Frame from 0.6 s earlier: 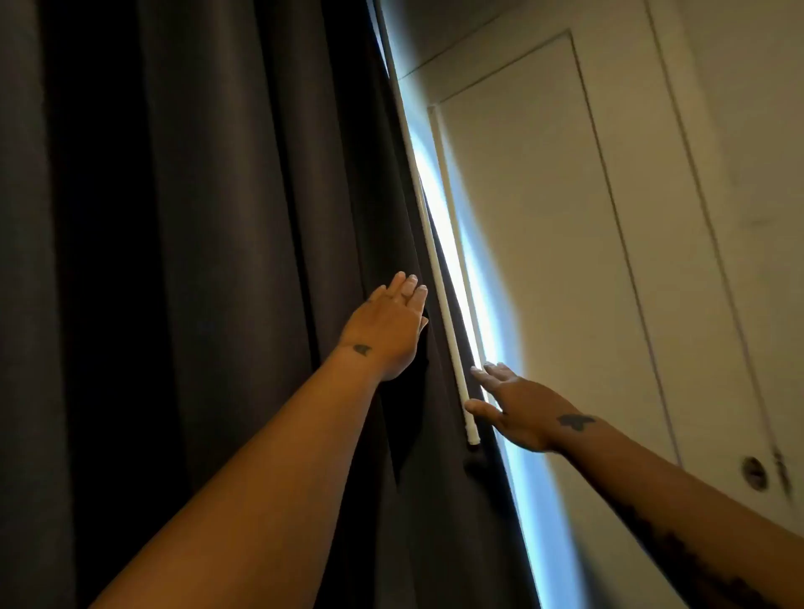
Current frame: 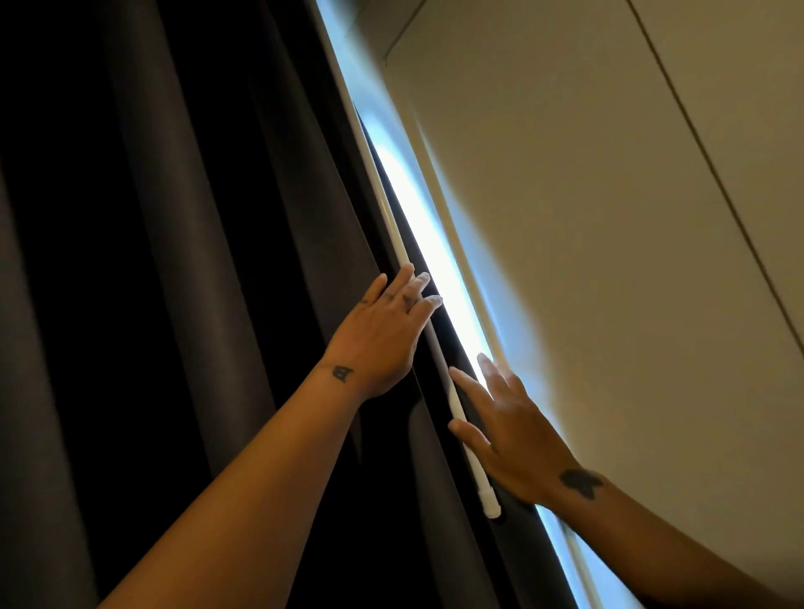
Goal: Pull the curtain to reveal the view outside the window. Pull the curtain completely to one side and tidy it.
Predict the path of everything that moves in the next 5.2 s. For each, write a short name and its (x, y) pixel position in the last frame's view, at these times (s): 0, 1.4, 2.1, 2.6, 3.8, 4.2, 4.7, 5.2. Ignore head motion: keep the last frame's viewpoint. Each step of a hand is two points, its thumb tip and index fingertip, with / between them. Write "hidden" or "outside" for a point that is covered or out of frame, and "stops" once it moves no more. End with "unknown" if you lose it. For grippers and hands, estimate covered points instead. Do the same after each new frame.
dark purple pleated curtain: (214, 289) (39, 319) outside outside hidden hidden hidden hidden
left hand: (418, 314)/(442, 283) (302, 353)/(314, 355) (301, 396)/(280, 381) (175, 450)/(134, 433) unknown
right hand: (440, 410)/(449, 368) (348, 462)/(340, 397) (275, 525)/(298, 435) outside/(127, 529) unknown

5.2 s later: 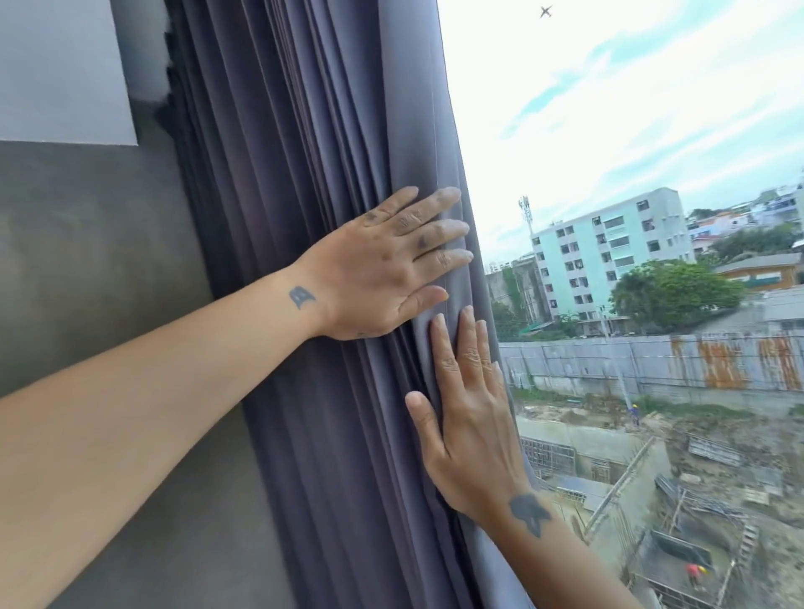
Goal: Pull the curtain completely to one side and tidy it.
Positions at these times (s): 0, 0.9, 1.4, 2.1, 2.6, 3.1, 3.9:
dark purple pleated curtain: (358, 339) (307, 355) (282, 356) (259, 359) (253, 357) (244, 354) (237, 354)
left hand: (458, 281)/(459, 241) (357, 314)/(362, 290) (317, 318)/(327, 298) (289, 332)/(300, 312) (273, 333)/(285, 310) (259, 336)/(268, 316) (249, 337)/(257, 319)
right hand: (409, 379)/(440, 313) (338, 371)/(346, 334) (300, 372)/(314, 338) (278, 374)/(286, 346) (271, 370)/(278, 349) (257, 370)/(265, 352) (255, 372)/(257, 354)

